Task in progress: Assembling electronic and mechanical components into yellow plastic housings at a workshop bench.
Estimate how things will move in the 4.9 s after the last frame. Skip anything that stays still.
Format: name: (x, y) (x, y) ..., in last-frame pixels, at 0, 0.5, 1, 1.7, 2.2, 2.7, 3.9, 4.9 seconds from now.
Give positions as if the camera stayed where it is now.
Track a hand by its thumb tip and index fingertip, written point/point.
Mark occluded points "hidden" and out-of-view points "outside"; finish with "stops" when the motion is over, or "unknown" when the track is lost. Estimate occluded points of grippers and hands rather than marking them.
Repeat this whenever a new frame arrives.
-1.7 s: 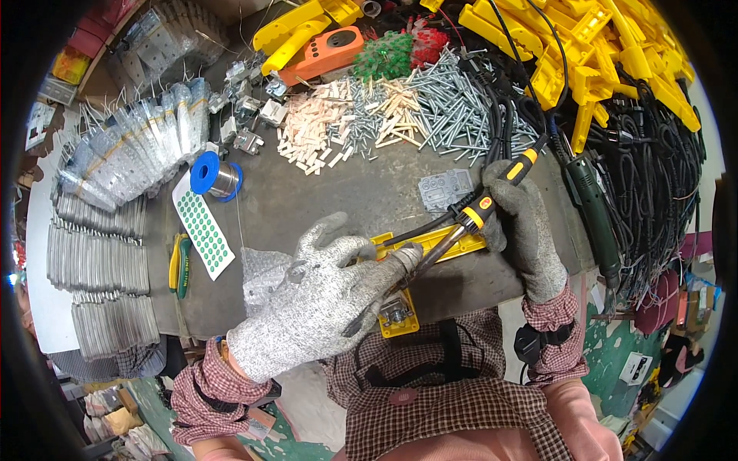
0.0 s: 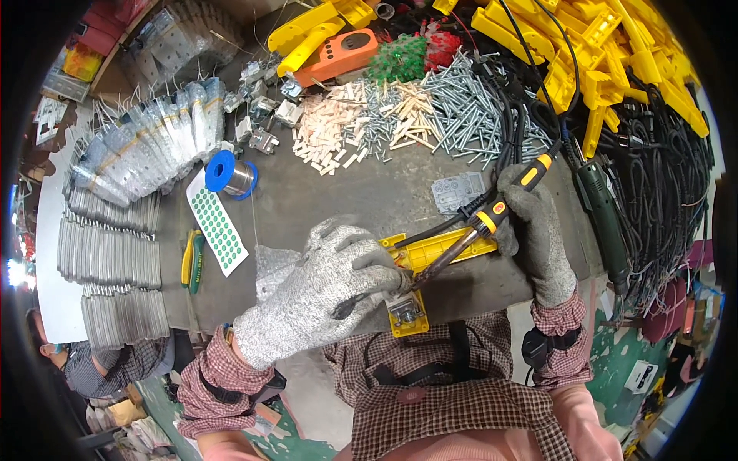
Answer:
yellow and black soldering iron: (494, 214) (497, 212) (495, 215) (513, 208) (541, 80) (407, 17) (397, 23) (397, 23)
left hand: (378, 300)/(394, 282) (381, 298)/(412, 266) (389, 299)/(420, 263) (389, 296)/(426, 263) (387, 298)/(427, 266) (400, 294)/(444, 266) (385, 301)/(416, 270) (391, 303)/(418, 269)
right hand: (507, 185)/(498, 185) (512, 186)/(499, 183) (508, 188)/(497, 183) (531, 186)/(519, 184) (499, 77)/(486, 43) (412, 31)/outside (424, 327)/(418, 310) (425, 332)/(418, 311)

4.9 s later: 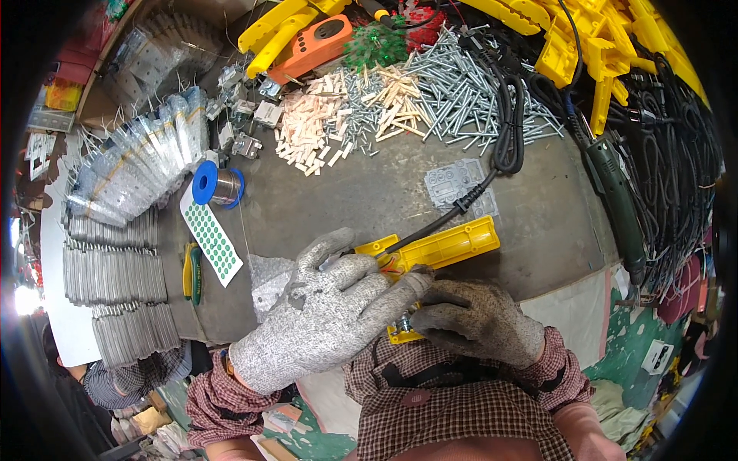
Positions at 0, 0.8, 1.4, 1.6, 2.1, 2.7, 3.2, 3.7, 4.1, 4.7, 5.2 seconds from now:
open yellow T-shaped housing with wiring: (411, 263) (411, 268) (411, 263) (410, 263) (404, 267) (406, 267) (405, 270) (403, 266) (394, 279) (389, 292) (397, 280)
bubble-wrapped metal heating plate: (276, 280) (273, 281) (275, 277) (272, 274) (269, 271) (274, 274) (275, 276) (303, 287) (261, 280) (266, 291) (278, 291)
left hand: (388, 313)/(414, 278) (373, 320)/(398, 301) (382, 317)/(396, 298) (382, 312)/(390, 294) (349, 308)/(364, 303) (373, 326)/(381, 312) (362, 314)/(370, 302) (366, 296)/(370, 260) (376, 273)/(364, 233) (382, 281)/(374, 251) (379, 291)/(369, 270)
right hand: (428, 340)/(418, 320) (428, 341)/(421, 324) (427, 332)/(425, 317) (426, 332)/(426, 317) (424, 331)/(421, 315) (422, 338)/(424, 323) (423, 340)/(424, 328) (440, 324)/(422, 288) (403, 246)/(376, 212) (414, 268)/(418, 250) (424, 275)/(425, 259)

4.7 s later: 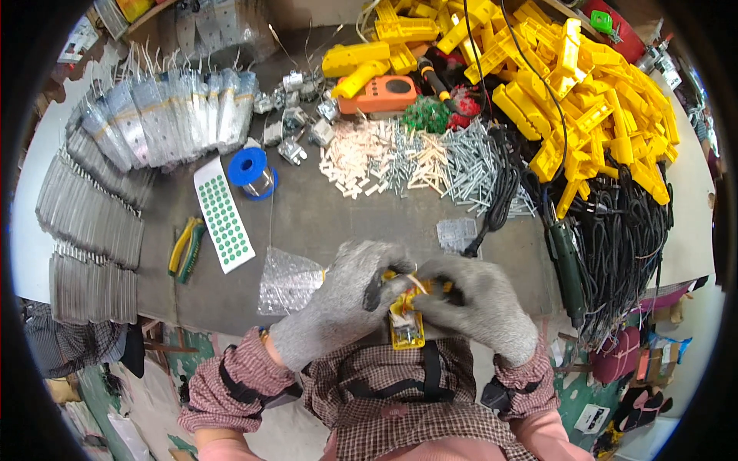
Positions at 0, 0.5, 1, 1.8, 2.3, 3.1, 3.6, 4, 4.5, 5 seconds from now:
open yellow T-shaped housing with wiring: (408, 300) (408, 295) (412, 294) (415, 287) (415, 287) (412, 292) (410, 286) (413, 291) (412, 287) (423, 296)
bubble-wrapped metal heating plate: (296, 282) (295, 286) (299, 284) (314, 286) (313, 283) (317, 284) (308, 279) (314, 284) (312, 282) (312, 290)
left hand: (404, 290)/(406, 266) (390, 303)/(391, 282) (391, 300)/(398, 283) (398, 361)/(399, 315) (400, 356)/(401, 318) (393, 363)/(404, 329) (409, 361)/(424, 287) (401, 364)/(414, 309) (387, 352)/(393, 335) (401, 140)/(406, 122)
right hand: (432, 283)/(433, 273) (431, 293)/(430, 283) (428, 291)/(426, 279) (420, 341)/(411, 325) (417, 345)/(406, 321) (420, 354)/(415, 337) (422, 355)/(418, 340) (422, 355)/(421, 335) (420, 353)/(414, 331) (427, 122)/(427, 115)

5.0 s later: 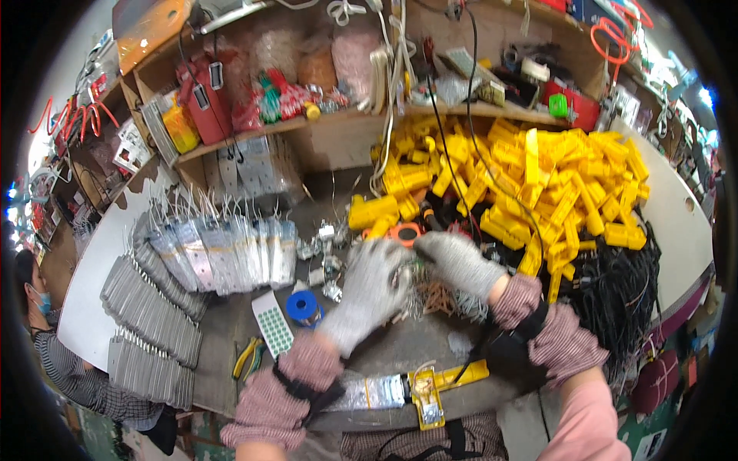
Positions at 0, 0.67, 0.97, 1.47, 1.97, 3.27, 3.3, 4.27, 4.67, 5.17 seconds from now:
open yellow T-shaped housing with wiring: (434, 387) (428, 383) (426, 383) (417, 366) (416, 361) (415, 362) (415, 362) (414, 362) (424, 386) (427, 391)
bubble-wrapped metal heating plate: (366, 393) (366, 393) (366, 393) (334, 384) (354, 366) (384, 367) (384, 367) (348, 360) (353, 379) (352, 376)
bundled black power cord: (487, 334) (484, 302) (505, 298) (430, 272) (420, 279) (403, 294) (405, 294) (415, 285) (419, 290) (419, 293)
left hand: (402, 282)/(404, 267) (390, 395)/(403, 389) (418, 431)/(425, 416) (413, 422)/(421, 392) (417, 409)/(423, 392) (408, 405)/(404, 388) (408, 405)/(405, 388) (413, 403)/(429, 394) (420, 429)/(438, 413) (425, 430)/(435, 409)
right hand: (419, 262)/(419, 255) (477, 259)/(483, 244) (496, 237)/(494, 222) (397, 226)/(388, 220) (396, 225)/(380, 215) (376, 232)/(370, 221) (375, 233)/(371, 222) (379, 227)/(377, 221) (389, 232)/(381, 227) (391, 235)/(384, 229)

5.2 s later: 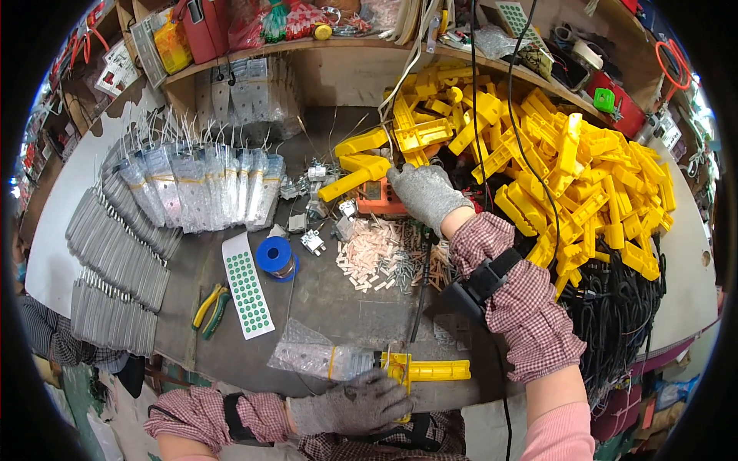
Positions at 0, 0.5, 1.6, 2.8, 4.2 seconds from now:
open yellow T-shaped housing with wiring: (407, 373) (416, 343) (400, 365) (426, 358) (407, 366)
bubble-wrapped metal heating plate: (326, 358) (319, 340) (325, 360) stops
bundled black power cord: (423, 259) (439, 238) (490, 283) (508, 310) (508, 310)
left hand: (395, 416)/(411, 397) (398, 360)/(411, 337) (353, 387)/(363, 336) (429, 387)/(436, 365) (390, 413)/(394, 384)
right hand: (406, 187)/(399, 178) (415, 181)/(406, 169) (473, 212)/(492, 198) (475, 363)/(466, 348) (403, 376)/(393, 355)

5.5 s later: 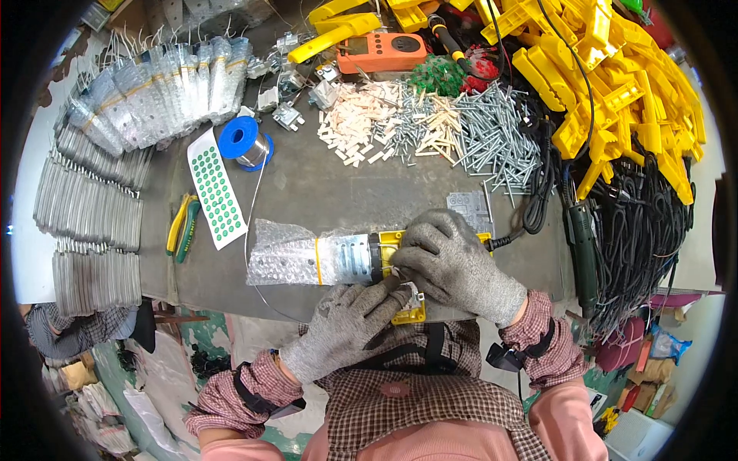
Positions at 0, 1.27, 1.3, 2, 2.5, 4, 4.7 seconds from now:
yellow plastic housing cover: hidden hidden hidden (647, 86) (674, 132) (420, 273) (414, 270)
left hand: (396, 336)/(406, 291) (384, 342)/(385, 301) (383, 340)/(383, 300) (401, 342)/(404, 291) (401, 337)/(402, 301) (399, 335)/(397, 302) (385, 339)/(395, 298)
right hand: (416, 276)/(402, 261) (394, 299)/(382, 272) (390, 298)/(379, 272) (638, 106)/(618, 80) (680, 143)/(688, 126) (426, 336)/(432, 230) (421, 327)/(427, 225)

